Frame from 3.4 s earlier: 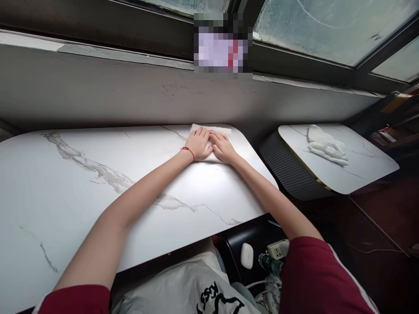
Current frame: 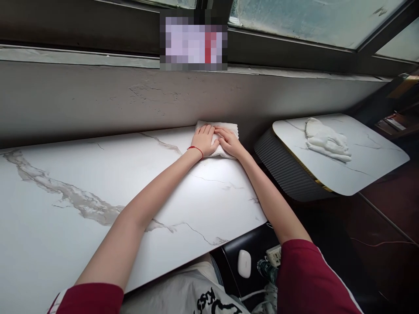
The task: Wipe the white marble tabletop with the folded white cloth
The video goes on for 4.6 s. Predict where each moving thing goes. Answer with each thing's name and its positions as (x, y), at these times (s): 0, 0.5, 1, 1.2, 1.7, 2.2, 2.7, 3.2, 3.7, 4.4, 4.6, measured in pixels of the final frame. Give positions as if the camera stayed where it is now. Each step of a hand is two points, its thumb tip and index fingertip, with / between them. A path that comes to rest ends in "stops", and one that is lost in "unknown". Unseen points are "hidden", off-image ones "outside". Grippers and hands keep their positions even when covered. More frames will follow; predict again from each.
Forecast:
folded white cloth: (217, 140) (217, 142) (230, 168) (232, 192) (229, 196) (204, 163) (186, 148) (181, 143) (180, 142) (184, 188) (185, 217)
left hand: (216, 139)/(213, 130) (216, 145)/(214, 134) (226, 170)/(225, 154) (230, 195)/(229, 174) (226, 202)/(227, 180) (202, 167)/(201, 151) (184, 150)/(182, 137) (179, 144)/(179, 135) (179, 144)/(178, 135) (181, 193)/(181, 173) (181, 224)/(182, 196)
right hand: (219, 139)/(210, 132) (220, 145)/(211, 137) (230, 170)/(221, 157) (233, 194)/(223, 177) (227, 202)/(219, 182) (205, 167)/(197, 156) (187, 149)/(178, 141) (183, 144)/(174, 137) (183, 142)/(175, 136) (184, 192)/(176, 177) (183, 223)/(174, 200)

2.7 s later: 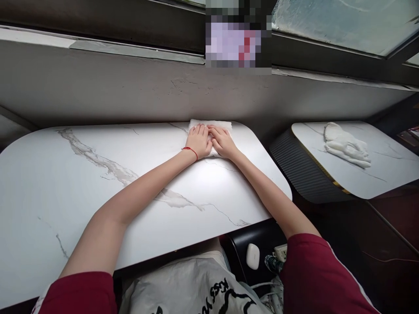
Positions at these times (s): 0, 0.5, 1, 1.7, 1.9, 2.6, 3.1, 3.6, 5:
folded white cloth: (211, 139) (206, 134) (205, 133) (211, 173) (214, 197) (186, 159) (167, 141) (166, 140) (137, 196)
left hand: (209, 140)/(207, 129) (205, 135)/(204, 127) (206, 134)/(204, 127) (208, 177)/(208, 160) (209, 203)/(210, 180) (183, 163)/(183, 148) (163, 145)/(163, 133) (162, 143)/(161, 131) (126, 187)/(127, 169)
right hand: (212, 140)/(203, 132) (209, 135)/(200, 128) (209, 133)/(200, 128) (212, 176)/(204, 163) (211, 202)/(204, 181) (184, 163)/(178, 151) (166, 144)/(158, 135) (165, 141)/(157, 134) (132, 202)/(128, 178)

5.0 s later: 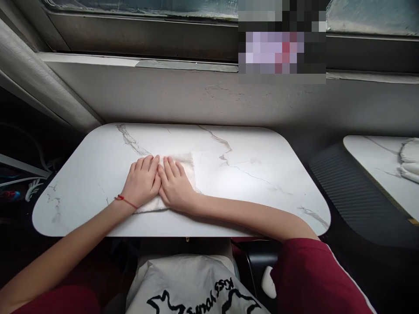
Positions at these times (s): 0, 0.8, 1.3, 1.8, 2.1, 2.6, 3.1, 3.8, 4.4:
folded white cloth: (164, 181) (140, 189) (143, 158) (136, 146) (136, 142) (135, 141) (134, 144) (135, 147) (115, 173)
left hand: (157, 172)/(159, 158) (133, 181)/(135, 167) (135, 151)/(136, 144) (129, 143)/(130, 134) (128, 141)/(126, 132) (128, 141)/(124, 132) (126, 143)/(127, 135) (125, 145)/(127, 136) (100, 170)/(105, 163)
right hand: (159, 185)/(159, 165) (135, 191)/(133, 174) (139, 159)/(137, 148) (132, 148)/(130, 138) (131, 141)/(126, 135) (130, 140)/(126, 134) (130, 144)/(128, 136) (129, 147)/(127, 138) (107, 176)/(105, 162)

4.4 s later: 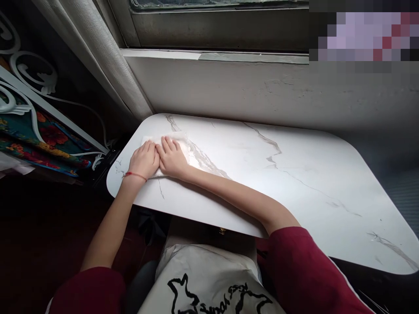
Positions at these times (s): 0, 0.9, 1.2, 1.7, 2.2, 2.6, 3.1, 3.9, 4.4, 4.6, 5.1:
folded white cloth: (164, 155) (150, 149) (168, 132) (183, 124) (183, 124) (190, 149) (208, 193) (232, 142) (239, 132) stops
left hand: (154, 151)/(156, 145) (146, 146)/(146, 139) (162, 129)/(161, 124) (176, 121)/(176, 117) (178, 122)/(177, 117) (185, 151)/(183, 137) (200, 188)/(203, 171) (229, 136)/(229, 125) (238, 127)/(237, 120) stops
right hand: (158, 157)/(157, 144) (149, 148)/(145, 138) (165, 131)/(163, 123) (181, 124)/(177, 116) (181, 124)/(178, 116) (187, 153)/(184, 140) (200, 201)/(195, 183) (229, 144)/(228, 132) (240, 134)/(235, 125) stops

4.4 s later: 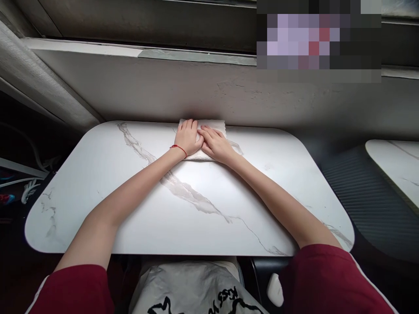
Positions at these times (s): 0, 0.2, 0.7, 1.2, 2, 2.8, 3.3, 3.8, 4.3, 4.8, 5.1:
folded white cloth: (202, 140) (202, 140) (201, 140) (205, 147) (236, 217) (235, 176) (232, 153) (240, 141) (239, 141) (239, 144) (242, 153)
left hand: (200, 135)/(198, 126) (200, 135)/(198, 126) (201, 135)/(198, 123) (206, 143)/(203, 132) (243, 218)/(242, 188) (234, 176)/(230, 155) (232, 154)/(227, 136) (239, 140)/(234, 125) (239, 140)/(234, 125) (238, 145)/(234, 129) (242, 154)/(238, 137)
right hand: (202, 143)/(197, 132) (203, 143)/(197, 131) (203, 142)/(198, 130) (209, 151)/(202, 137) (244, 227)/(238, 201) (237, 177)/(231, 158) (235, 154)/(229, 140) (241, 139)/(235, 128) (242, 140)/(235, 128) (243, 145)/(236, 132) (246, 154)/(239, 140)

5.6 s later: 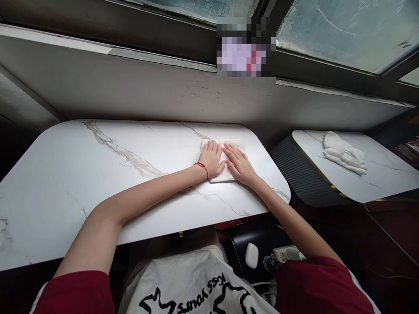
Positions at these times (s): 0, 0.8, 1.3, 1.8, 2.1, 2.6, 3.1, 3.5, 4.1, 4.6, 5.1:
folded white cloth: (223, 161) (250, 181) (241, 151) (241, 137) (241, 138) (250, 152) (267, 185) (246, 158) (223, 133) (224, 135) (228, 157)
left hand: (224, 161)/(219, 145) (246, 189)/(246, 167) (238, 157)/(236, 141) (238, 141)/(236, 129) (239, 141)/(237, 131) (248, 157)/(245, 146) (272, 193)/(265, 177) (249, 164)/(244, 152) (225, 136)/(219, 127) (224, 138)/(219, 129) (227, 158)/(222, 145)
right hand: (228, 160)/(220, 148) (254, 181)/(247, 164) (245, 150)/(237, 140) (244, 135)/(238, 128) (246, 137)/(239, 129) (256, 156)/(249, 144) (273, 192)/(268, 172) (252, 162)/(242, 150) (227, 136)/(221, 126) (225, 137)/(220, 129) (229, 157)/(224, 146)

